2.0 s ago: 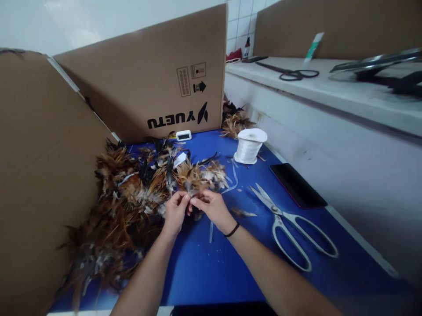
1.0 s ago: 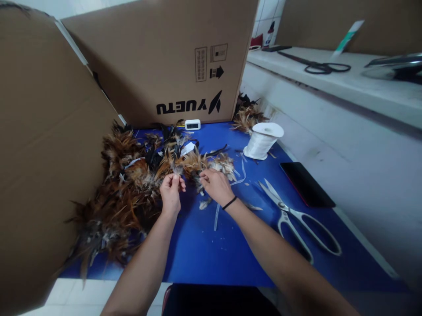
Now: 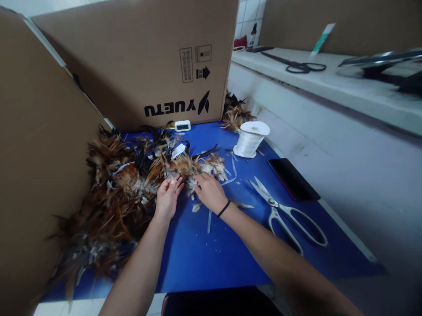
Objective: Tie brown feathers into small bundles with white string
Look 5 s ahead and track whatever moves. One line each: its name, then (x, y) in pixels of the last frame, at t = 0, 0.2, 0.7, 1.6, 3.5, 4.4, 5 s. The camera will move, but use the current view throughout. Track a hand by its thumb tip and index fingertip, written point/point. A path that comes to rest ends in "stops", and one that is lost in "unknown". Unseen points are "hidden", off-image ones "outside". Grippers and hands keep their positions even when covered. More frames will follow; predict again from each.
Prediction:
small bundle of brown feathers: (173, 169) (173, 168) (171, 169) (172, 168) (187, 172) (193, 176) (192, 176)
left hand: (177, 180)/(175, 183) (175, 180)/(174, 182) (175, 180)/(174, 182) (174, 179)/(173, 182) (187, 184)/(183, 186) (194, 189)/(191, 191) (195, 189)/(193, 190)
right hand: (196, 185)/(193, 179) (197, 187)/(191, 182) (223, 162)/(221, 162) (213, 171)/(212, 172) (228, 170)/(223, 172) (221, 186)/(218, 187) (209, 188)/(205, 188)

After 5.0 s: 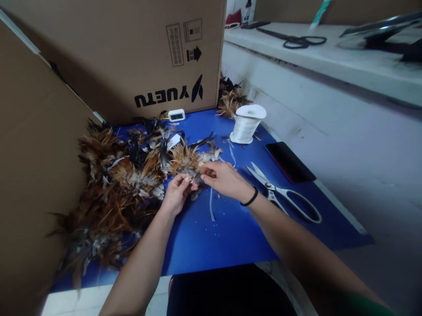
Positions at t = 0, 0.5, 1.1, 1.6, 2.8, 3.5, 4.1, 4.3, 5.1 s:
left hand: (191, 178)/(190, 180) (188, 177)/(186, 179) (194, 179)/(192, 183) (193, 179)/(190, 182) (195, 182)/(193, 183) (192, 179)/(190, 180) (198, 185)/(197, 186) stops
right hand: (206, 176)/(202, 176) (200, 179)/(198, 180) (203, 180)/(201, 181) (199, 181)/(197, 181) (202, 176)/(198, 176) (204, 191)/(200, 188) (201, 180)/(199, 178) stops

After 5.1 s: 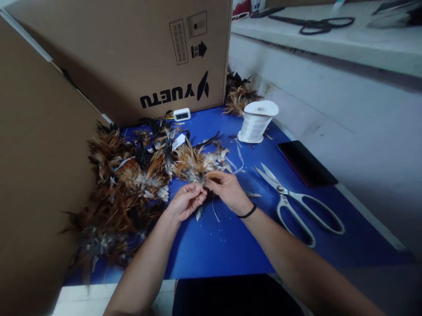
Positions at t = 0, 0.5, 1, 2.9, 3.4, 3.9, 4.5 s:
small bundle of brown feathers: (196, 169) (193, 168) (195, 168) (185, 163) (182, 163) (162, 160) (153, 159)
left hand: (202, 188)/(203, 191) (198, 183)/(197, 186) (198, 183)/(199, 186) (187, 177)/(186, 179) (185, 176)/(184, 177) (168, 171)/(167, 172) (158, 170)/(159, 171)
right hand: (204, 182)/(203, 180) (202, 185)/(203, 181) (198, 183)/(203, 194) (208, 247)/(189, 268) unknown

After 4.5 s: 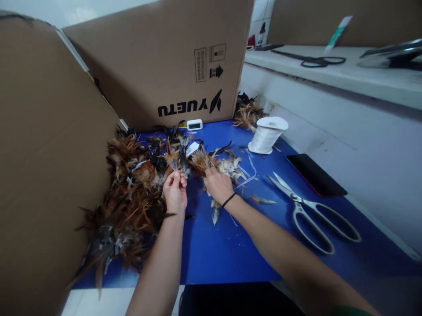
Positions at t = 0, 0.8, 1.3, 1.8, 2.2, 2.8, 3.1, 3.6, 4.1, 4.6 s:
small bundle of brown feathers: (175, 161) (175, 161) (177, 164) (179, 163) (186, 165) (185, 166) (192, 167) (191, 167) (189, 165) (209, 168)
left hand: (180, 171)/(179, 173) (180, 172)/(179, 174) (182, 172)/(182, 174) (184, 172)/(183, 175) (193, 175)/(191, 177) (191, 175)/(188, 177) (197, 177)/(195, 179) (195, 176)/(193, 178) (194, 175)/(191, 176) (210, 180)/(209, 184)
right hand: (205, 179)/(207, 176) (214, 171)/(217, 166) (207, 179)/(205, 182) (208, 176)/(207, 179) (205, 180)/(205, 175) (207, 177)/(206, 174) (204, 181)/(204, 177) (208, 185)/(205, 184) (219, 177)/(220, 181) (218, 176)/(220, 179)

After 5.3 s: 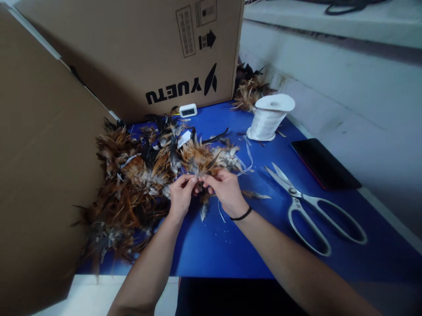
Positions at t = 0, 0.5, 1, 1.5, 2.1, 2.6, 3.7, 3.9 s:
small bundle of brown feathers: (196, 163) (198, 163) (180, 161) (169, 159) (184, 162) (194, 162) stops
left hand: (196, 178)/(197, 179) (197, 178)/(199, 180) (185, 173)/(185, 175) (173, 170)/(173, 172) (188, 174)/(188, 176) (197, 178)/(198, 181) stops
right hand: (203, 175)/(205, 178) (203, 177)/(206, 180) (206, 181)/(205, 182) (201, 187)/(200, 189) (201, 178)/(203, 178) (204, 176)/(201, 174) (203, 177)/(200, 176) (205, 175)/(204, 174)

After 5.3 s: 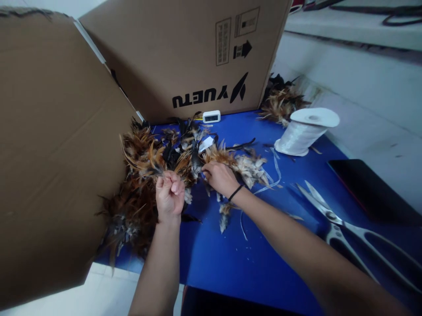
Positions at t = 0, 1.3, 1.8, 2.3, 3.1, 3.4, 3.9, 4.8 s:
small bundle of brown feathers: (150, 162) (160, 165) (160, 164) (146, 161) (77, 183) (73, 188) (94, 184) (146, 167)
left hand: (169, 176)/(170, 179) (176, 174)/(174, 179) (174, 174)/(175, 178) (164, 176)/(165, 179) (127, 190)/(127, 190) (125, 195)/(127, 194) (127, 193)/(130, 194) (156, 178)/(157, 181)
right hand: (205, 173)/(203, 173) (205, 177)/(205, 177) (204, 180)/(202, 180) (202, 177)/(201, 177) (191, 174)/(184, 174) (178, 168)/(176, 170) (184, 168)/(179, 168) (185, 174)/(186, 176)

